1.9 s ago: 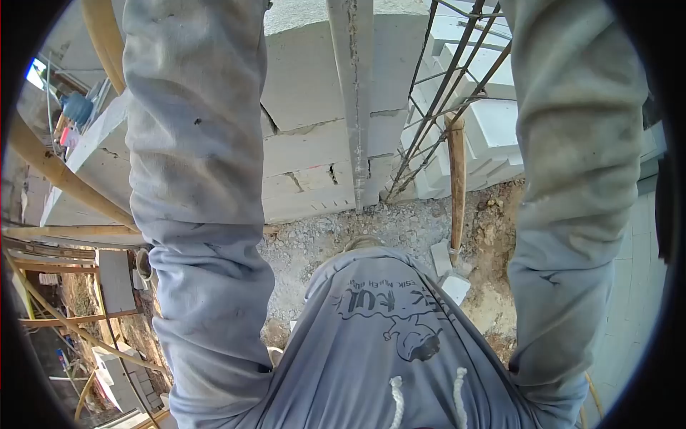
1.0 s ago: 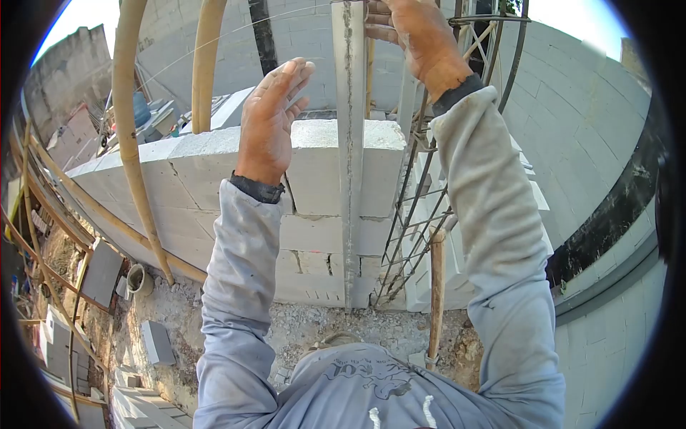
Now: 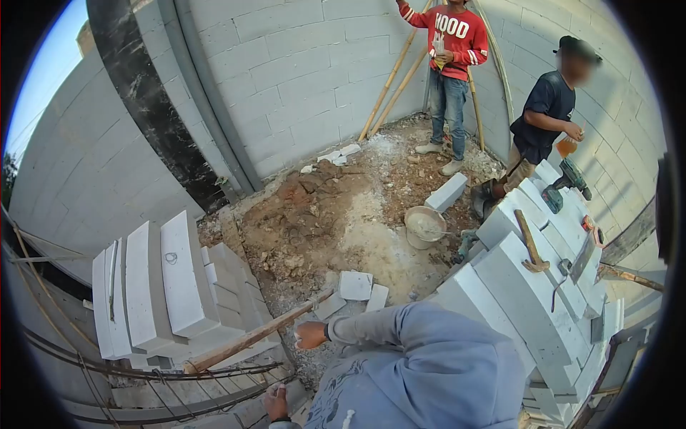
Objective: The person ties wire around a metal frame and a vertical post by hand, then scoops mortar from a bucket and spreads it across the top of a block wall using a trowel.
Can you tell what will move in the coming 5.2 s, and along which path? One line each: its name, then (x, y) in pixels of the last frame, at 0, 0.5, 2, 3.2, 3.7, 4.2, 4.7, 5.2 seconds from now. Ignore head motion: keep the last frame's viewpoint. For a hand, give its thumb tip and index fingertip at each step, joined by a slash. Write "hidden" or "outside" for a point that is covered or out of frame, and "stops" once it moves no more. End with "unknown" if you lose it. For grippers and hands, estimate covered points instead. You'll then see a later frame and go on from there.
left hand: (284, 388)/(281, 389) (298, 384)/(295, 385) (295, 384)/(295, 387) outside outside outside outside unknown
right hand: (295, 346)/(304, 342) (322, 342)/(329, 339) (328, 337)/(336, 331) (298, 361)/(300, 351) outside outside outside unknown

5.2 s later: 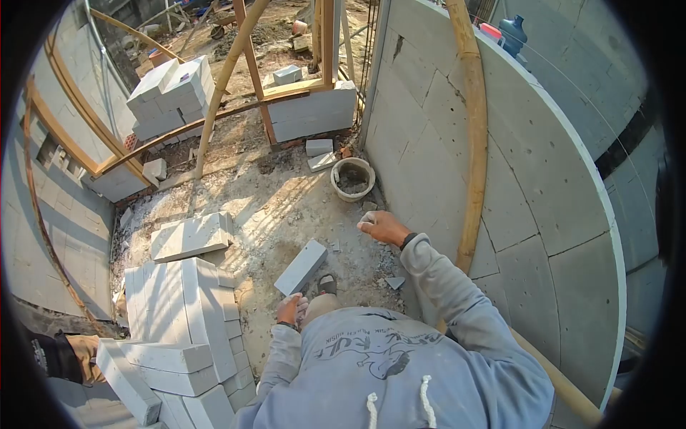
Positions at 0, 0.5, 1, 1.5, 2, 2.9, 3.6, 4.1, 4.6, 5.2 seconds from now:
white guide string: hidden hidden hidden hidden hidden hidden hidden hidden outside (546, 24)
left hand: (296, 293)/(298, 293) (283, 179)/(285, 184) (344, 73)/(341, 77) outside outside outside outside outside outside outside
right hand: (362, 226)/(365, 226) (384, 187)/(388, 194) (380, 103)/(383, 108) (382, 79)/(385, 85) (373, 57)/(377, 62) outside outside outside outside outside

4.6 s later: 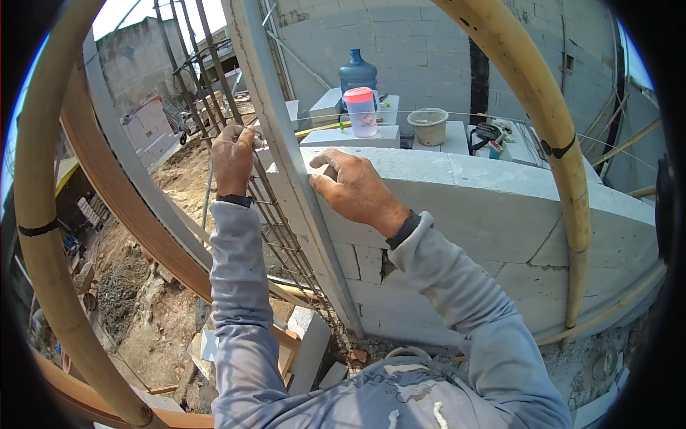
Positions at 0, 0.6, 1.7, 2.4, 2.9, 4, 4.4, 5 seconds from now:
thin dark tie wire loop: (264, 145) hidden (242, 91) (240, 76) (251, 62) (274, 70) (267, 75) (267, 77)
white guide string: (472, 114) (558, 77) (423, 61) (423, 50) (415, 49) hidden hidden hidden
left hand: (250, 128)/(252, 137) (218, 81)/(223, 93) (234, 92)/(237, 99) (229, 78)/(231, 85) (239, 84)/(244, 90) (254, 74)/(260, 74) (239, 70)/(268, 71) (247, 72)/(267, 68)
right hand: (317, 180)/(319, 167) (285, 119)/(292, 93) (304, 147)/(306, 115) (309, 148)/(308, 121) (284, 130)/(283, 94) (294, 43)/(294, 43) (281, 60)/(283, 57) (269, 61)/(271, 59)

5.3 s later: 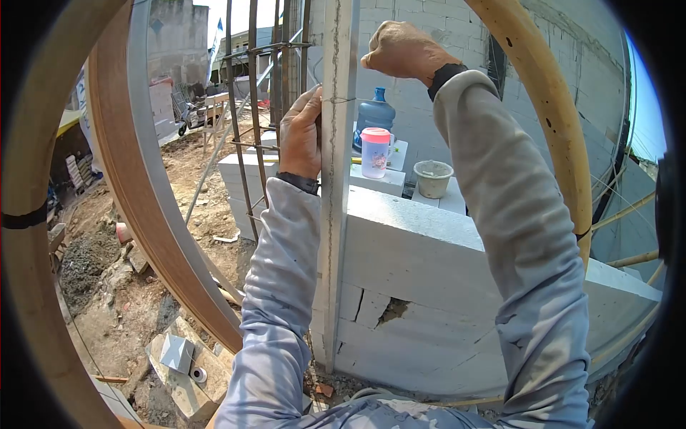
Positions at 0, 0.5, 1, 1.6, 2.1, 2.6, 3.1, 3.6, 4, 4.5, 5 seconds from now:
thin dark tie wire loop: (339, 100) (339, 98) (331, 97) (322, 95) (341, 99) (336, 95) (339, 97) (340, 94) hidden hidden hidden
left hand: (318, 93)/(330, 86) (317, 96)/(325, 86) (319, 103)/(321, 93) (315, 100)/(323, 101) (324, 94)/(326, 93) (332, 93)/(335, 92) (329, 92)/(333, 92) (321, 91)/(335, 91) (288, 119)/(284, 91) (590, 318)/(593, 307) (610, 378)/(606, 382)
right hand: (372, 58)/(381, 60) (304, 65)/(298, 63) (275, 93)/(270, 89) (335, 98)/(333, 89) (353, 98)/(358, 85) (344, 85)/(348, 85) (366, 84)/(381, 73) (386, 272)/(404, 255) (500, 333)/(506, 324) (541, 404)/(539, 407) unknown

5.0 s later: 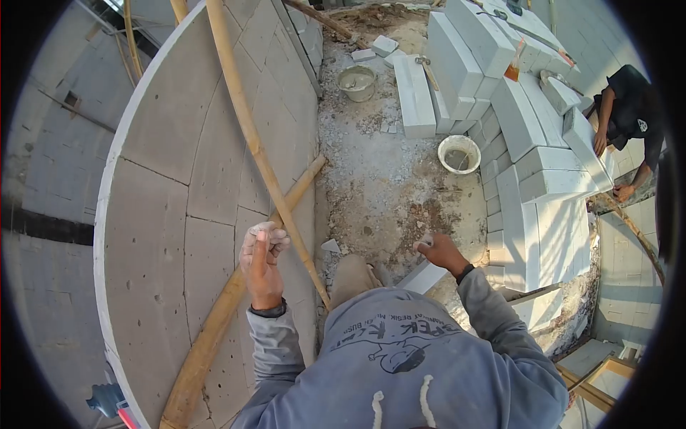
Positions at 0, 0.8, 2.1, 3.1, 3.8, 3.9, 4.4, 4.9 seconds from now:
white guide string: (35, 298) (35, 298) outside outside outside outside outside outside
left hand: (257, 233)/(269, 227) (281, 0)/(278, 3) outside outside outside stops
right hand: (416, 246)/(424, 248) (417, 95)/(420, 102) outside outside outside outside outside outside

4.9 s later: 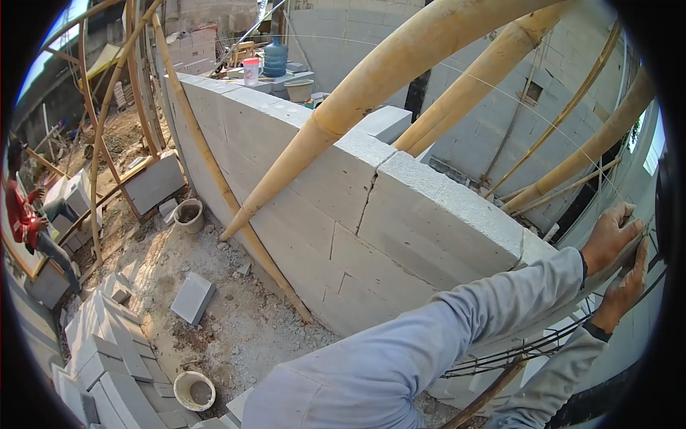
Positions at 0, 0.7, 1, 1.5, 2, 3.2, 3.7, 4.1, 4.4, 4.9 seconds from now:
white guide string: (482, 82) (538, 122) (561, 139) hidden hidden hidden hidden hidden hidden hidden
mortar trowel: hidden hidden hidden (367, 405) (367, 405) hidden hidden hidden (378, 427) (385, 425)
left hand: (637, 224)/(632, 213) (637, 233)/(630, 213) (596, 280)/(590, 253) (510, 326)/(510, 305) (515, 281)/(527, 253) unknown
right hand: (632, 256)/(642, 237) (643, 254)/(640, 244) (568, 363)/(566, 358) outside outside unknown

